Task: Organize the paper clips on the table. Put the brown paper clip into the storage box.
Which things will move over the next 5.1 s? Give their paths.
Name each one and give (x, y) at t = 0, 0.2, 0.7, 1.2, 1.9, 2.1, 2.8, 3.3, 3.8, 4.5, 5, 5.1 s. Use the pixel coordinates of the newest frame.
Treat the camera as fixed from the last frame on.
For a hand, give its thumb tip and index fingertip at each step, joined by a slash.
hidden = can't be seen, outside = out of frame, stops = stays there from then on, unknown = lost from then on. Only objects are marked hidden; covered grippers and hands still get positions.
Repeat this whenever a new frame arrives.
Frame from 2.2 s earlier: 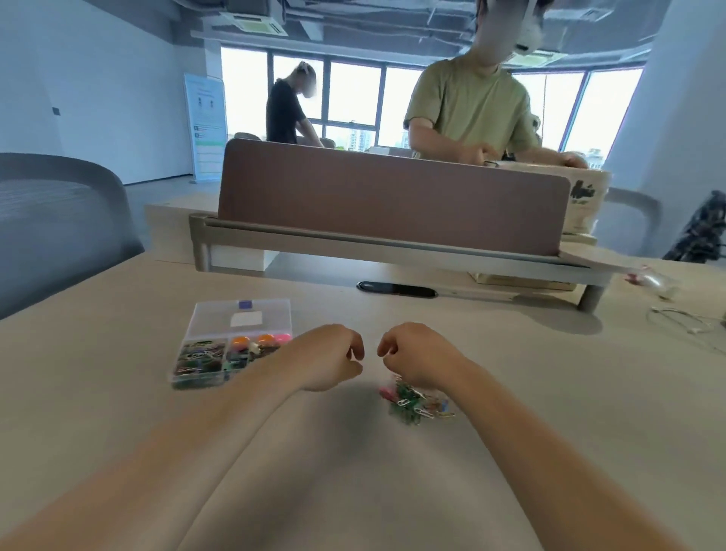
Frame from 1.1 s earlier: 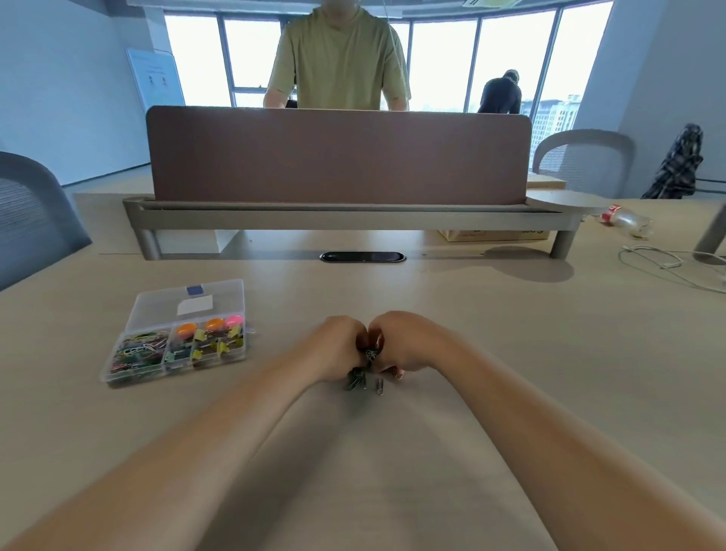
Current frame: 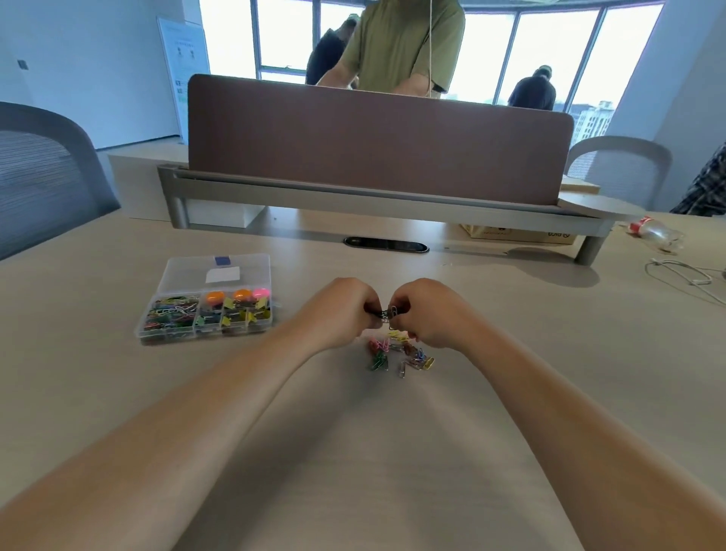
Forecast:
bunch of colored paper clips: (387, 315) (353, 298) (205, 273) (171, 285) (171, 296) (173, 302) (173, 302) (173, 302) hidden hidden hidden hidden
left hand: (381, 318)/(380, 319) (347, 302)/(346, 305) (199, 276)/(200, 278) (161, 287)/(169, 284) (153, 287)/(169, 289) (155, 286)/(171, 286) (157, 285)/(176, 284) (150, 287)/(180, 290) (182, 270)/(198, 278) (386, 370)/(367, 351) (395, 338)/(397, 327) (396, 339)/(393, 316)
right hand: (391, 318)/(393, 319) (357, 304)/(360, 305) (213, 280)/(211, 281) (175, 283)/(171, 280) (178, 292)/(169, 281) (184, 288)/(172, 279) (191, 288)/(184, 289) (192, 285)/(175, 289) (222, 272)/(210, 276) (409, 380)/(432, 359) (411, 343)/(409, 331) (411, 348)/(413, 317)

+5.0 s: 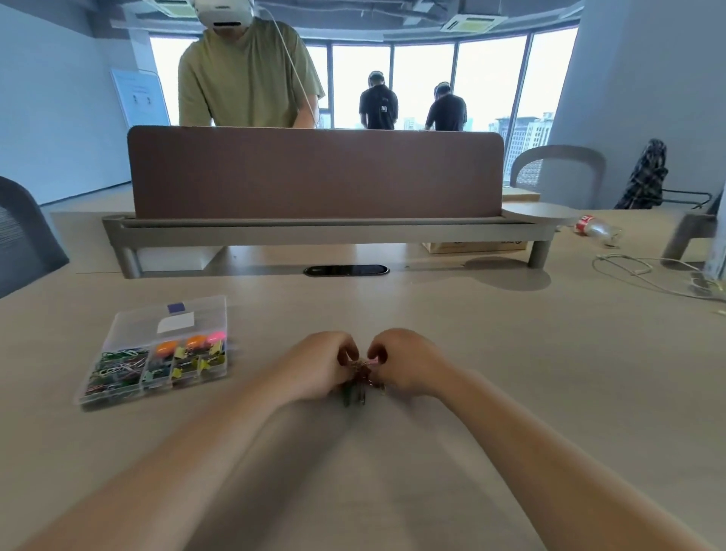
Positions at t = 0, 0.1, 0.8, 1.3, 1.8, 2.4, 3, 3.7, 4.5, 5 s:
bunch of colored paper clips: (362, 374) (363, 372) (359, 377) (360, 379) (361, 369) (308, 342) (127, 324) (110, 337) (115, 354) (123, 355)
left hand: (354, 367)/(356, 355) (355, 367)/(352, 344) (357, 385)/(356, 370) (345, 372)/(349, 379) (344, 368)/(351, 373) (298, 337)/(292, 341) (122, 323)/(115, 326) (106, 341)/(105, 339) (105, 338)/(118, 338) (112, 345)/(123, 344)
right hand: (371, 370)/(370, 357) (371, 374)/(373, 343) (363, 387)/(365, 372) (377, 372)/(371, 376) (378, 366)/(370, 374) (323, 340)/(321, 343) (141, 323)/(140, 327) (119, 336)/(116, 338) (124, 344)/(119, 336) (138, 340)/(126, 335)

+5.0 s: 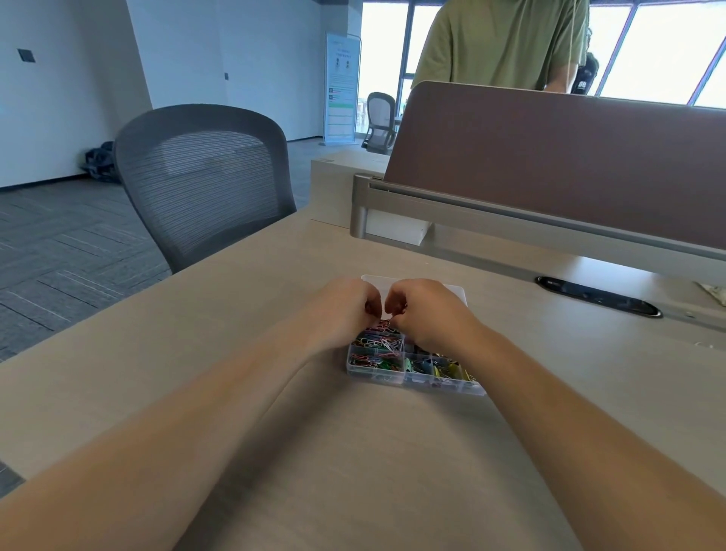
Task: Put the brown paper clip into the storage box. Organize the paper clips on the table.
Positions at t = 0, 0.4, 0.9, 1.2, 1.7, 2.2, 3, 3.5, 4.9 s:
bunch of colored paper clips: (380, 328) (377, 330) (381, 330) (384, 332) (387, 331) (390, 332) (389, 333) (386, 332) (411, 353)
left hand: (373, 315)/(380, 317) (372, 311)/(374, 307) (372, 315)/(378, 316) (381, 311)/(386, 306) (380, 315)/(387, 313) (382, 317)/(389, 319) (383, 313)/(393, 311) (378, 314)/(385, 315) (720, 459)/(688, 441)
right hand: (395, 317)/(383, 307) (390, 318)/(381, 307) (401, 319)/(388, 310) (404, 317)/(396, 312) (397, 320)/(391, 320) (407, 318)/(396, 320) (409, 313)/(392, 315) (406, 318)/(393, 325) (721, 459)/(705, 461)

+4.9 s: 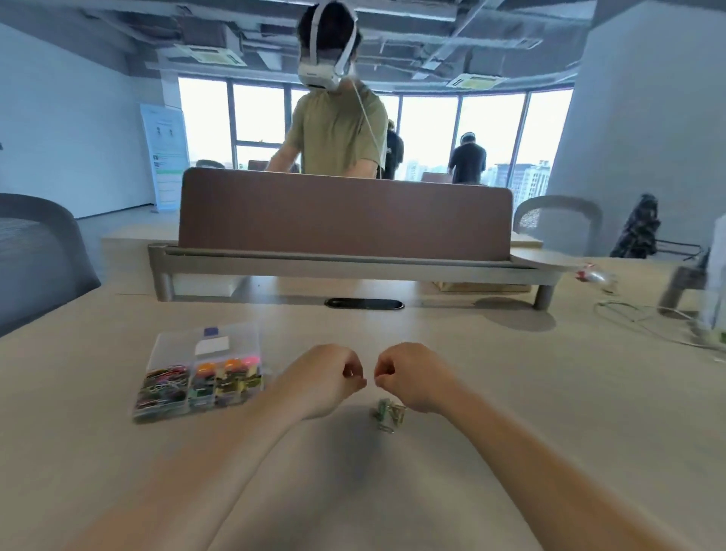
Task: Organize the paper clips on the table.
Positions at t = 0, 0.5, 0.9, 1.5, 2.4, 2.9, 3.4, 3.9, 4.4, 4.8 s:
bunch of colored paper clips: (389, 415) (402, 411) (392, 402) (398, 408) (408, 411) (411, 410) (403, 397) (412, 404) (424, 408) (429, 412)
left hand: (367, 377)/(363, 374) (388, 424)/(377, 417) (387, 406)/(390, 398) (386, 403)/(390, 400) (399, 403)/(397, 404) (393, 407)/(387, 411) (391, 392)/(401, 391) (397, 400)/(396, 395) (412, 399)/(412, 396) (417, 414)/(413, 413)
right hand: (378, 378)/(377, 383) (412, 423)/(439, 421) (402, 406)/(397, 400) (422, 406)/(419, 405) (429, 407)/(424, 406) (427, 408)/(428, 413) (423, 397)/(417, 395) (432, 390)/(429, 391) (440, 395)/(438, 393) (447, 399)/(441, 399)

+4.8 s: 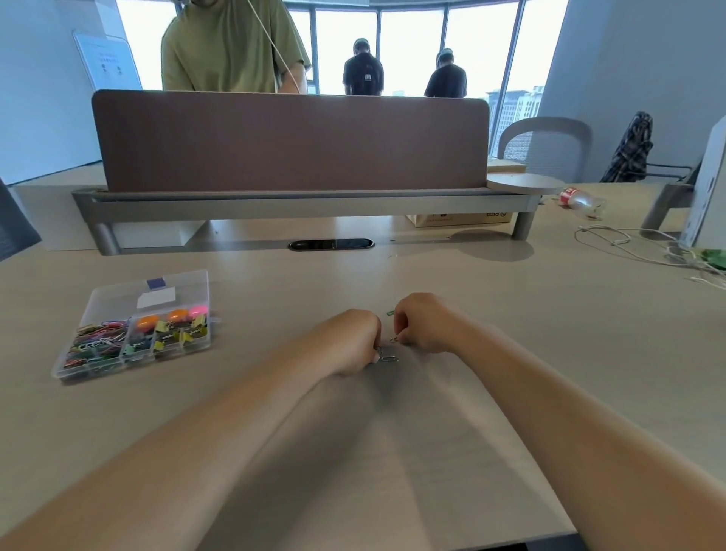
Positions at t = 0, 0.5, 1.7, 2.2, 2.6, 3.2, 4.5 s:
bunch of colored paper clips: (385, 349) (389, 343) (409, 348) (404, 328) (397, 314) (402, 313) (398, 325)
left hand: (371, 352)/(369, 351) (367, 342)/(365, 348) (399, 350)/(395, 345) (394, 331)/(391, 333) (382, 309)/(388, 311) (386, 309)/(387, 314) (380, 318)/(386, 319)
right hand: (406, 335)/(399, 336) (414, 339)/(410, 342) (432, 336)/(433, 339) (424, 322)/(416, 321) (414, 320)/(414, 321) (420, 313)/(417, 315) (417, 321)/(413, 319)

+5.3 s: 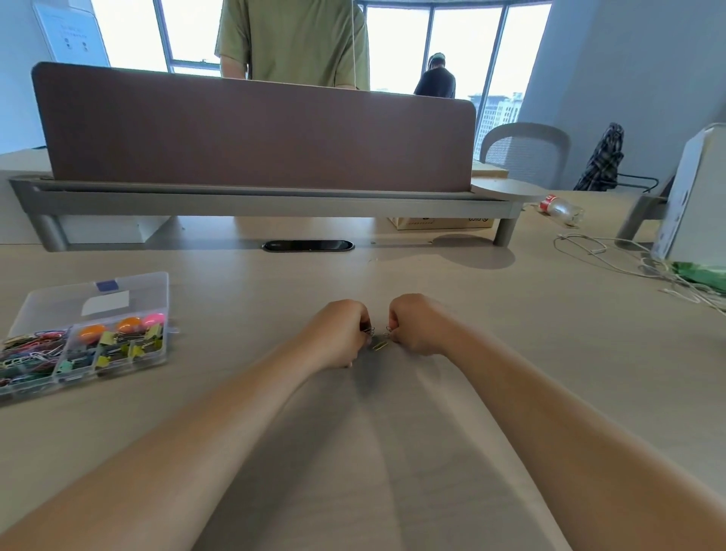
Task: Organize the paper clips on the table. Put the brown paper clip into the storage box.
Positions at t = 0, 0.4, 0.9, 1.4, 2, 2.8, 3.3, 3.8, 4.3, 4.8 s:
bunch of colored paper clips: (378, 340) (374, 338) (368, 338) (359, 340) (129, 321) outside (8, 370) (9, 375) stops
left hand: (361, 334)/(364, 341) (355, 331)/(362, 338) (352, 335)/(358, 344) (340, 343)/(346, 355) (114, 316)/(111, 326) outside outside outside outside/(5, 365) outside
right hand: (398, 330)/(400, 330) (388, 334)/(381, 330) (387, 343)/(391, 346) (380, 346)/(386, 352) (146, 321)/(151, 328) (21, 360)/(28, 360) (31, 353)/(32, 361) (25, 364)/(28, 366) (34, 351)/(35, 363) (31, 358)/(23, 373)

